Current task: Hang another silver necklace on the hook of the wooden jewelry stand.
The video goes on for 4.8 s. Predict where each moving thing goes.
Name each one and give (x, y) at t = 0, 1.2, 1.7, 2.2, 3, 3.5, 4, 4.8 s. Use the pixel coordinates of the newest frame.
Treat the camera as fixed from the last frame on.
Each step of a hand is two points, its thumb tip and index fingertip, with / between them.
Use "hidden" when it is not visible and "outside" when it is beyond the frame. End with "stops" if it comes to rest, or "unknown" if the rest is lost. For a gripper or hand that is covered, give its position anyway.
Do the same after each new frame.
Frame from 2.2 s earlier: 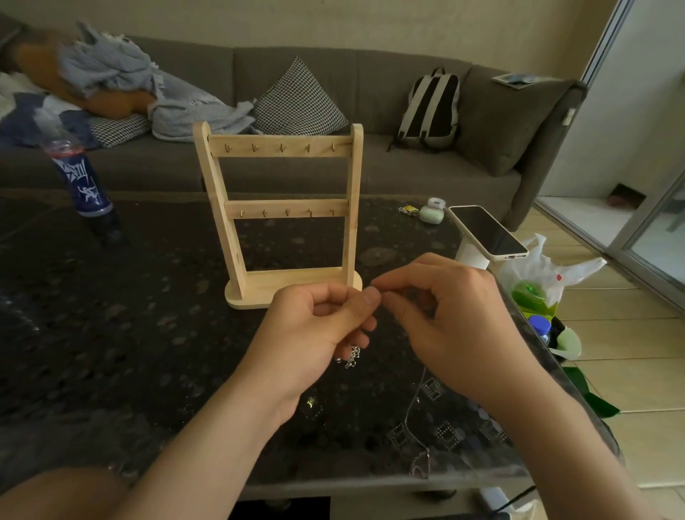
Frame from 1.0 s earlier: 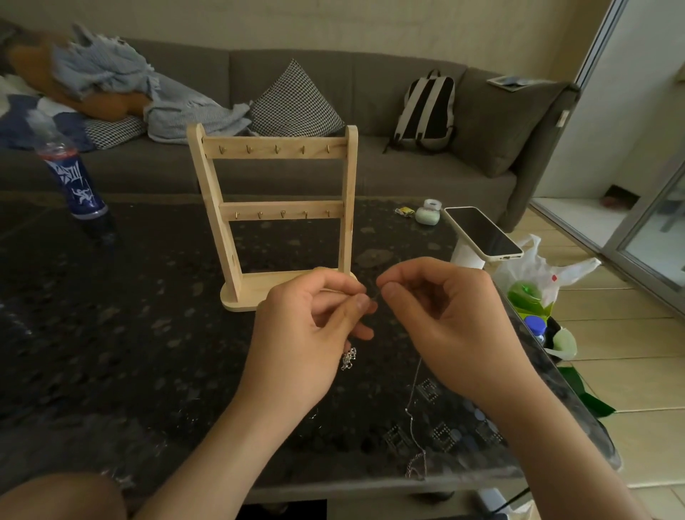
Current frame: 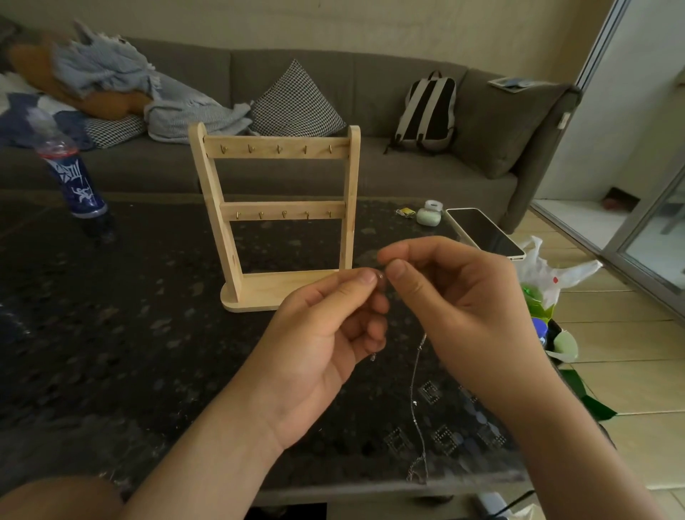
thin silver chain necklace: (414, 373) (406, 370) (422, 406) (418, 400) (406, 379) (416, 388) (416, 387) (424, 409)
left hand: (371, 281)/(391, 281) (366, 290)/(389, 289) (358, 276)/(381, 286) (365, 283)/(372, 271) (369, 278)/(369, 274) (373, 289)/(366, 270) (365, 283)/(376, 283) (363, 288)/(370, 285)
right hand: (396, 271)/(387, 262) (392, 292)/(405, 265) (378, 292)/(380, 263) (382, 272)/(412, 247) (380, 275)/(410, 251) (375, 288)/(403, 267) (378, 287)/(398, 258) (372, 290)/(404, 241)

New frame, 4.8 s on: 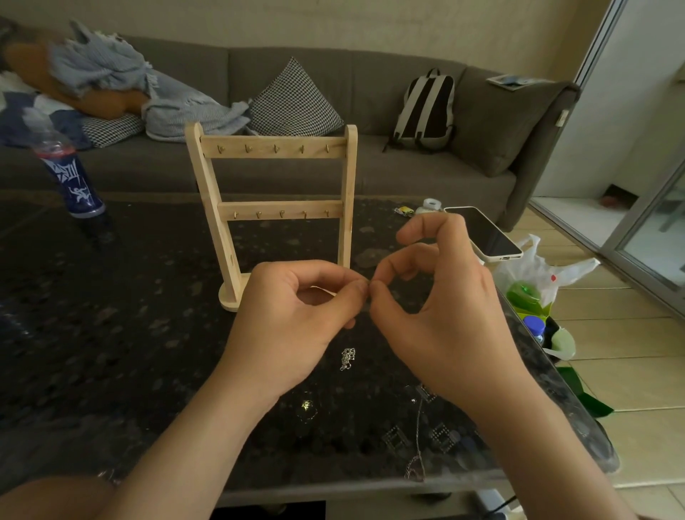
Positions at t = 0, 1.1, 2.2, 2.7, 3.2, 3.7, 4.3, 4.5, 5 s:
thin silver chain necklace: (421, 407) (403, 386) (409, 399) (405, 402) (392, 389) (379, 417) (362, 416) (367, 413) (334, 405)
left hand: (360, 287)/(367, 284) (364, 315)/(369, 305) (376, 355)/(381, 345) (380, 332)/(381, 341) (357, 310)/(366, 331) (358, 315)/(355, 342) (350, 320)/(351, 333) (349, 316)/(350, 327) (353, 314)/(360, 326)
right hand: (369, 289)/(400, 241) (379, 299)/(391, 280) (373, 339)/(395, 297) (380, 346)/(391, 339) (376, 311)/(402, 268) (366, 318)/(373, 276) (358, 319)/(374, 272) (361, 314)/(377, 271) (360, 316)/(381, 270)

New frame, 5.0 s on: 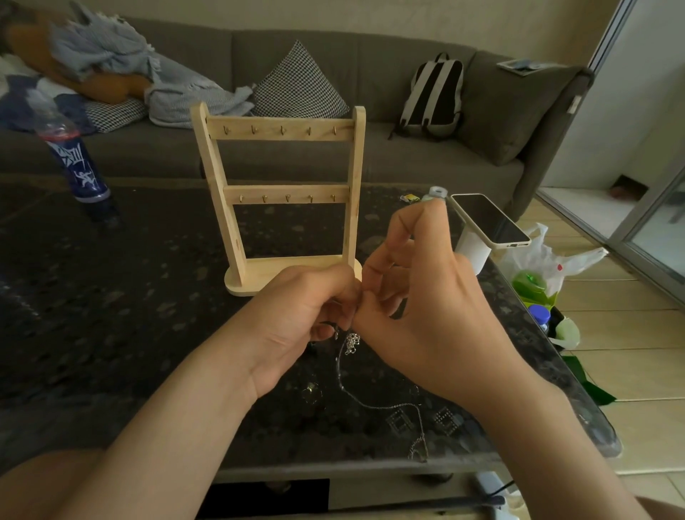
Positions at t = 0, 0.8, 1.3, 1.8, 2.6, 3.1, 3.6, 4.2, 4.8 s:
thin silver chain necklace: (341, 384) (355, 382) (336, 373) (338, 382) (333, 384) (347, 386) (348, 382) (343, 378) (369, 401)
left hand: (361, 295)/(368, 308) (348, 290)/(361, 292) (347, 285)/(359, 294) (349, 290)/(358, 304) (354, 292)/(359, 309) (354, 294)/(357, 307) (350, 287)/(348, 297) (346, 293)/(360, 303) (371, 335)/(373, 335)
right hand: (368, 298)/(391, 250) (361, 285)/(385, 265) (356, 291)/(377, 257) (358, 299)/(382, 257) (355, 303)/(387, 251) (364, 297)/(378, 263) (366, 289)/(374, 267) (358, 299)/(380, 258) (376, 331)/(376, 309)

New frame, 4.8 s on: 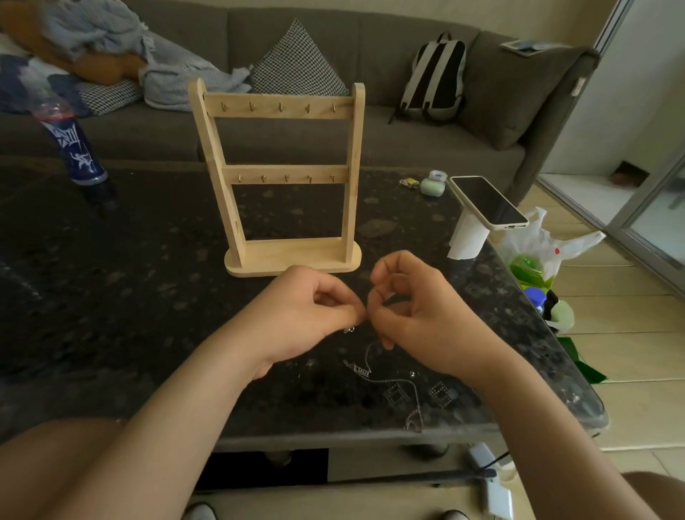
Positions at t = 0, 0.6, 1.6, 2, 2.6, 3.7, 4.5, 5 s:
thin silver chain necklace: (366, 373) (371, 377) (351, 379) (353, 379) (351, 382) (359, 370) (383, 377) (384, 375)
left hand: (368, 310)/(370, 310) (351, 377)/(354, 378) (334, 391)/(345, 382) (332, 396)/(342, 383) (335, 397)/(343, 385) (354, 373)/(358, 363) (358, 360)/(366, 368) (360, 362)/(367, 376)
right hand: (373, 307)/(374, 285) (397, 384)/(390, 383) (379, 392)/(363, 386) (379, 394)/(365, 385) (372, 393)/(360, 387) (372, 358)/(365, 366) (367, 368)/(383, 342) (366, 365)/(386, 341)

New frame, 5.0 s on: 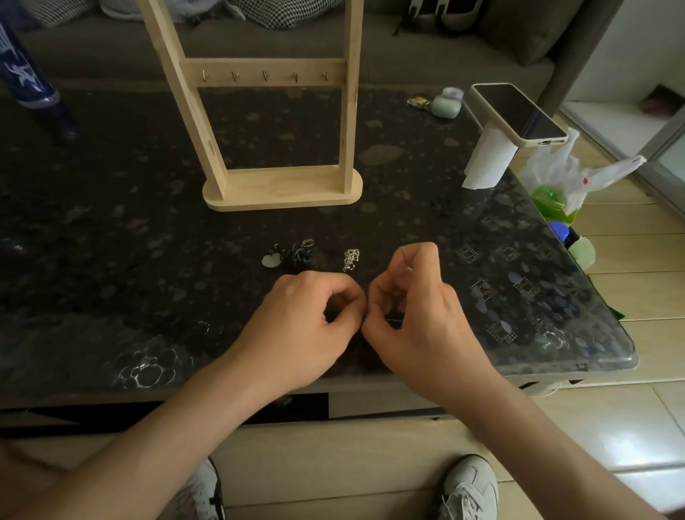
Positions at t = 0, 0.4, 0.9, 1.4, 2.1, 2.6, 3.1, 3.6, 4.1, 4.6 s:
thin silver chain necklace: (390, 317) (367, 309) (390, 320) (385, 320) (396, 319) (381, 323) (365, 328) (349, 332) (351, 330) (353, 328)
left hand: (362, 303)/(370, 318) (358, 299)/(361, 295) (363, 308)/(366, 313) (361, 308)/(363, 320) (353, 297)/(362, 307) (364, 298)/(366, 308) (362, 291)/(372, 285) (369, 295)/(372, 288) (371, 296)/(371, 294) (361, 287)/(367, 292)
right hand: (369, 306)/(393, 278) (372, 310)/(397, 283) (367, 311)/(391, 287) (367, 312)/(385, 295) (371, 298)/(401, 280) (373, 297)/(394, 283) (384, 284)/(404, 274) (383, 285)/(406, 274) (385, 281)/(407, 272) (381, 279)/(402, 275)

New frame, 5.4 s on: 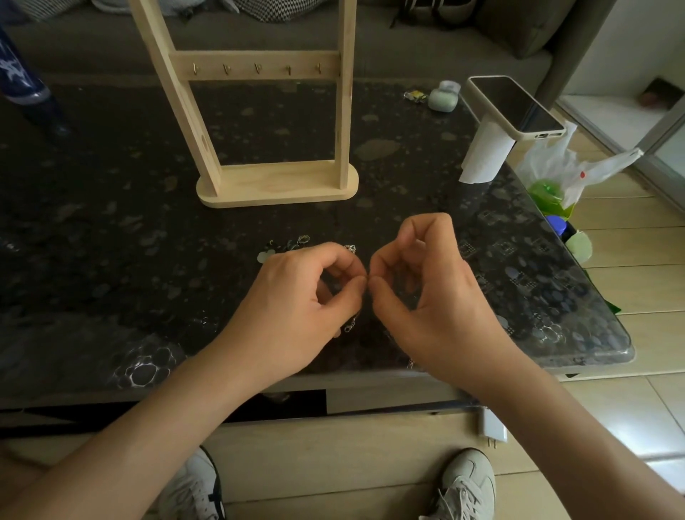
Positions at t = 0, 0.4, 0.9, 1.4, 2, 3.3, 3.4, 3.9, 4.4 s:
thin silver chain necklace: (350, 324) (351, 324) (353, 324) (364, 329) (377, 332) (377, 337) (376, 339) (417, 334) (406, 320)
left hand: (361, 283)/(364, 281) (365, 286)/(368, 287) (355, 287)/(357, 304) (353, 278)/(359, 291) (356, 308)/(353, 310) (374, 331)/(378, 333) (370, 329)/(374, 328) (380, 328)/(381, 322) (374, 309)/(379, 310)
right hand: (374, 283)/(399, 252) (372, 284)/(400, 259) (367, 290)/(384, 282) (376, 286)/(382, 272) (397, 298)/(378, 294) (387, 330)/(386, 343) (386, 328)/(384, 336) (384, 310)/(378, 318) (394, 308)/(392, 286)

